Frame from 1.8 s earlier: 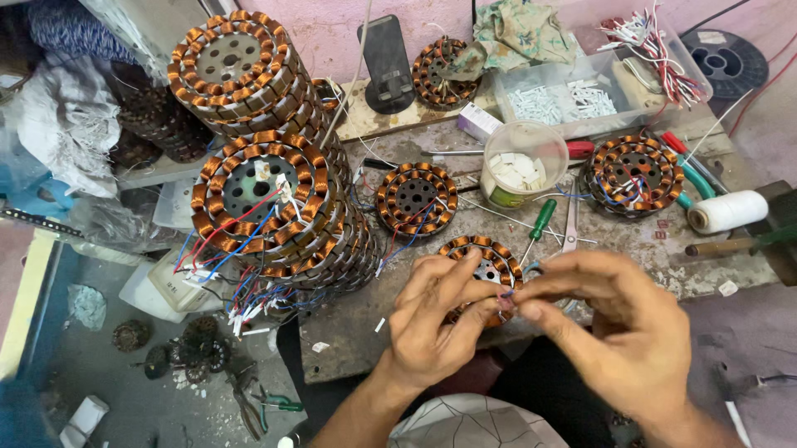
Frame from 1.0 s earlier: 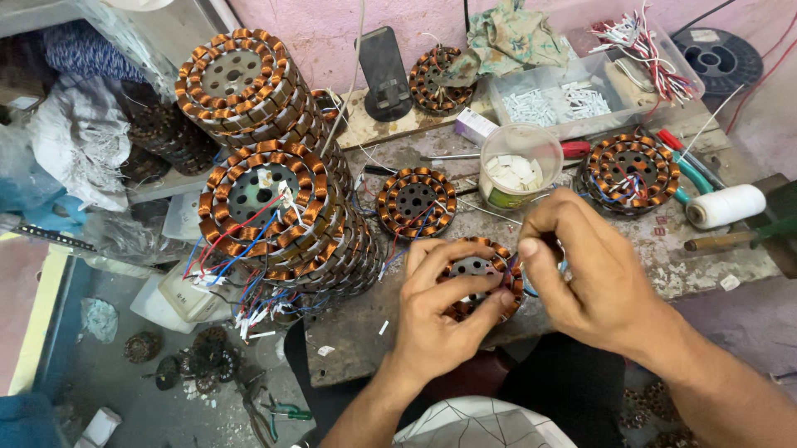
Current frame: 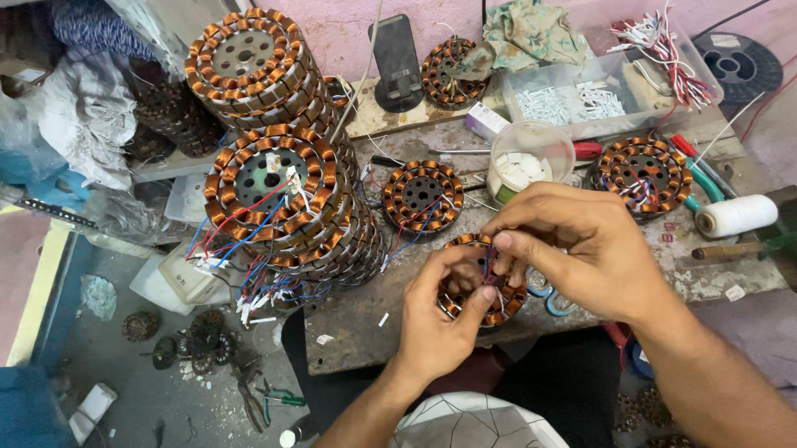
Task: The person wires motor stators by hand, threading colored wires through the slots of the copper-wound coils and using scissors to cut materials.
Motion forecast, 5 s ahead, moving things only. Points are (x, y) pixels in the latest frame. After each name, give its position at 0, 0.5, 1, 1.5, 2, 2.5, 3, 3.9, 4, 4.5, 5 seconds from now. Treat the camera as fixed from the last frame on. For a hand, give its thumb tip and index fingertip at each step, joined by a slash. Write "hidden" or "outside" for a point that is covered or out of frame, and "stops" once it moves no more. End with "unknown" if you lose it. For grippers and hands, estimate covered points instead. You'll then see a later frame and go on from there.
left hand: (491, 290)/(478, 256) (503, 284)/(488, 270) (494, 293)/(479, 281) (495, 307)/(482, 292) (484, 307)/(472, 288) (487, 305)/(484, 295) (483, 298)/(482, 288) stops
right hand: (504, 240)/(494, 233) (506, 249)/(501, 235) (491, 257)/(487, 245) (494, 252)/(490, 238) (467, 291)/(460, 279) (522, 290)/(508, 274) (538, 323)/(533, 315) (510, 291)/(514, 277) (508, 292)/(511, 277) (503, 293)/(518, 279) (504, 304)/(506, 291)

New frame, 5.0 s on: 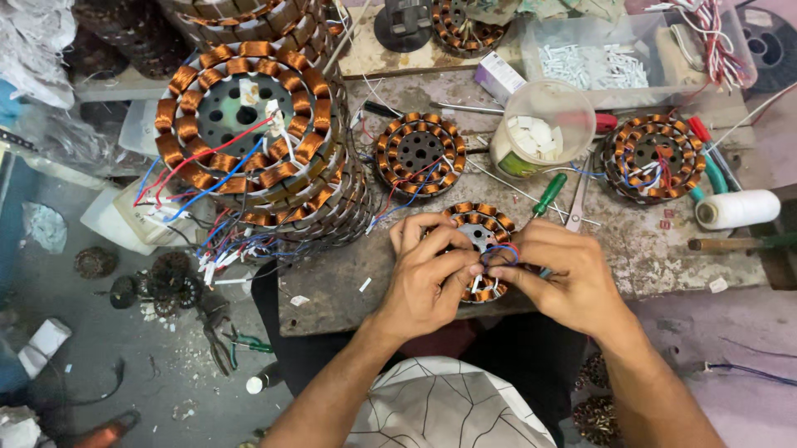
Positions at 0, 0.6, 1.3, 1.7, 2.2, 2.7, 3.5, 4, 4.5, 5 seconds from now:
right hand: (497, 277)/(502, 263) (499, 275)/(508, 258) (498, 266)/(512, 256) (501, 260)/(501, 243) (505, 274)/(510, 259) (504, 269)/(515, 259) (501, 266)/(488, 243) (495, 264)/(501, 233) (497, 266)/(508, 236) (492, 272)/(493, 224)

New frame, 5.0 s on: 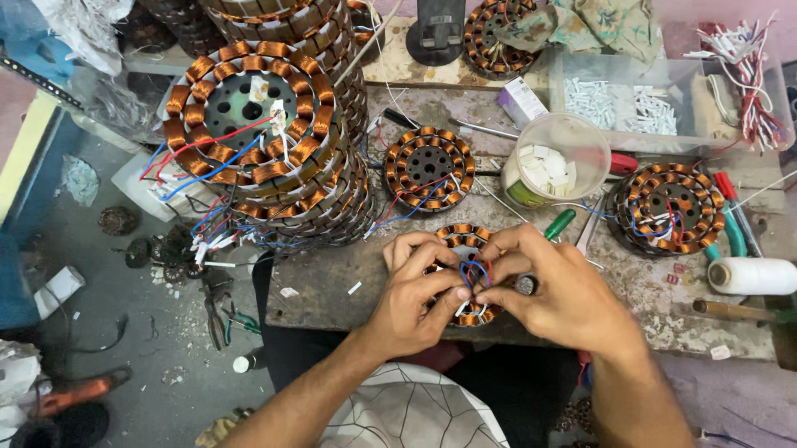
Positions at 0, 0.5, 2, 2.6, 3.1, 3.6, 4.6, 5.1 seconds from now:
copper-wound stator with red and blue leads: (463, 274) (466, 273) (474, 274) (481, 277) stops
left hand: (468, 296)/(464, 286) (466, 291)/(463, 283) (475, 300)/(469, 290) (479, 303)/(484, 288) (478, 299)/(483, 287) (479, 303)/(488, 289) stops
right hand: (483, 300)/(491, 252) (493, 302)/(490, 272) (483, 340)/(506, 325) (513, 387)/(525, 370) (501, 357)/(494, 304) (503, 371)/(488, 311) (491, 334)/(495, 311) (525, 376)/(487, 292)

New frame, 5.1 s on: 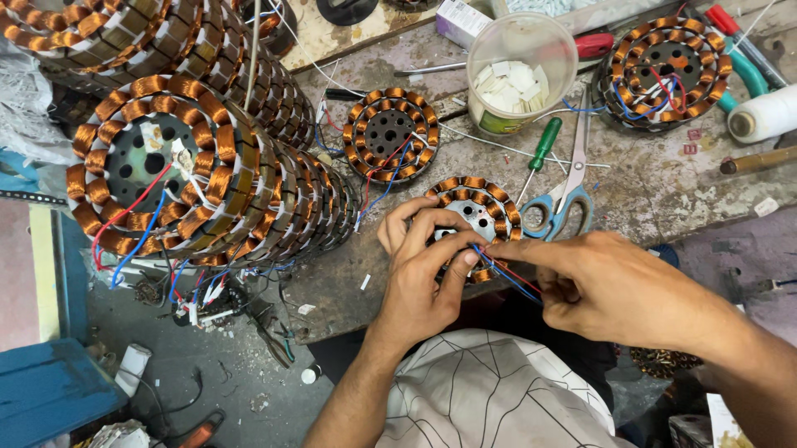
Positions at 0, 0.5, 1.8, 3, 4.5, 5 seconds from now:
left hand: (476, 254)/(481, 244) (475, 255)/(482, 245) (476, 251)/(483, 241) (463, 258)/(476, 245) (473, 262)/(467, 246) (470, 262)/(465, 246)
right hand: (547, 314)/(485, 240) (507, 296)/(492, 245) (500, 336)/(498, 240) (496, 265)/(490, 242) (484, 288)/(483, 263) (479, 282)/(487, 263)

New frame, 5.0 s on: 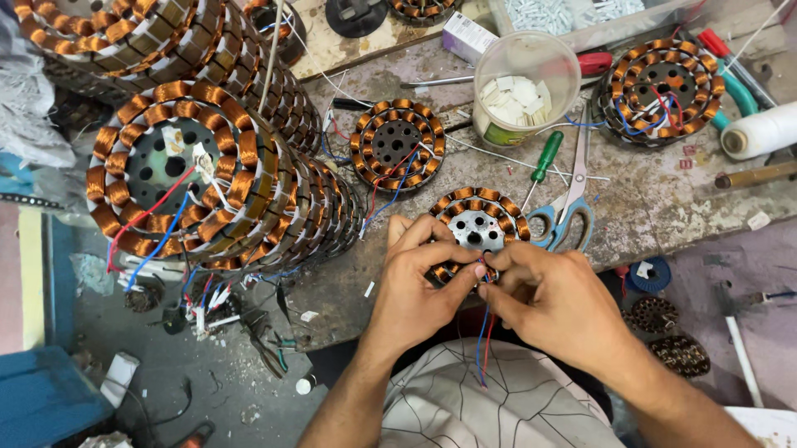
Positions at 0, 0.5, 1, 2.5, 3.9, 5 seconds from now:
copper-wound stator with red and blue leads: (478, 236) (473, 239) (472, 239) (475, 242) (477, 240) (429, 280)
left hand: (480, 272)/(475, 256) (471, 272)/(467, 260) (470, 270)/(466, 260) (460, 268)/(470, 250) (464, 267)/(475, 246) (470, 318)/(479, 282)
right hand: (489, 292)/(496, 273) (484, 318)/(489, 278) (487, 324)/(486, 269) (471, 317)/(478, 281) (479, 289)/(479, 275) (477, 315)/(470, 278)

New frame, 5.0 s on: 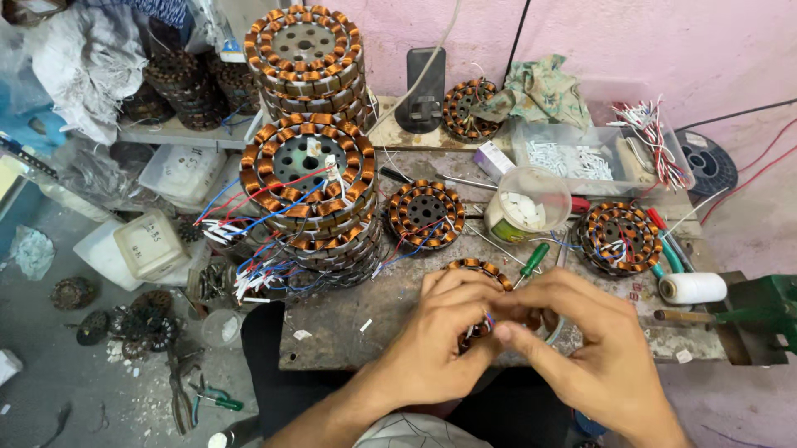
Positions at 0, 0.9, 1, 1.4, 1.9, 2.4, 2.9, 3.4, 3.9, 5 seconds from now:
copper-wound stator with red and blue leads: (473, 301) (481, 296) (483, 292) (485, 297) (486, 296) (564, 273) (668, 212) (629, 227) stops
copper-wound stator with white-tipped leads: (425, 214) (425, 214) (425, 214) (425, 214) (425, 214) (425, 214) (425, 214) (425, 214) (425, 214) (485, 304)
left hand: (496, 340)/(511, 311) (520, 342)/(516, 335) (527, 341)/(522, 334) (502, 318)/(502, 310) (470, 317)/(427, 329) (370, 344)/(381, 330) (468, 376)/(450, 328) (458, 372)/(443, 333) (473, 359)/(451, 288) (471, 351)/(436, 276)
right hand: (508, 333)/(508, 304) (595, 329)/(589, 333) (550, 345)/(561, 311) (537, 338)/(544, 331) (487, 370)/(516, 253) (526, 318)/(586, 222) (628, 234)/(694, 177) (606, 259)/(638, 197) (589, 245)/(656, 181) (474, 349)/(479, 241)

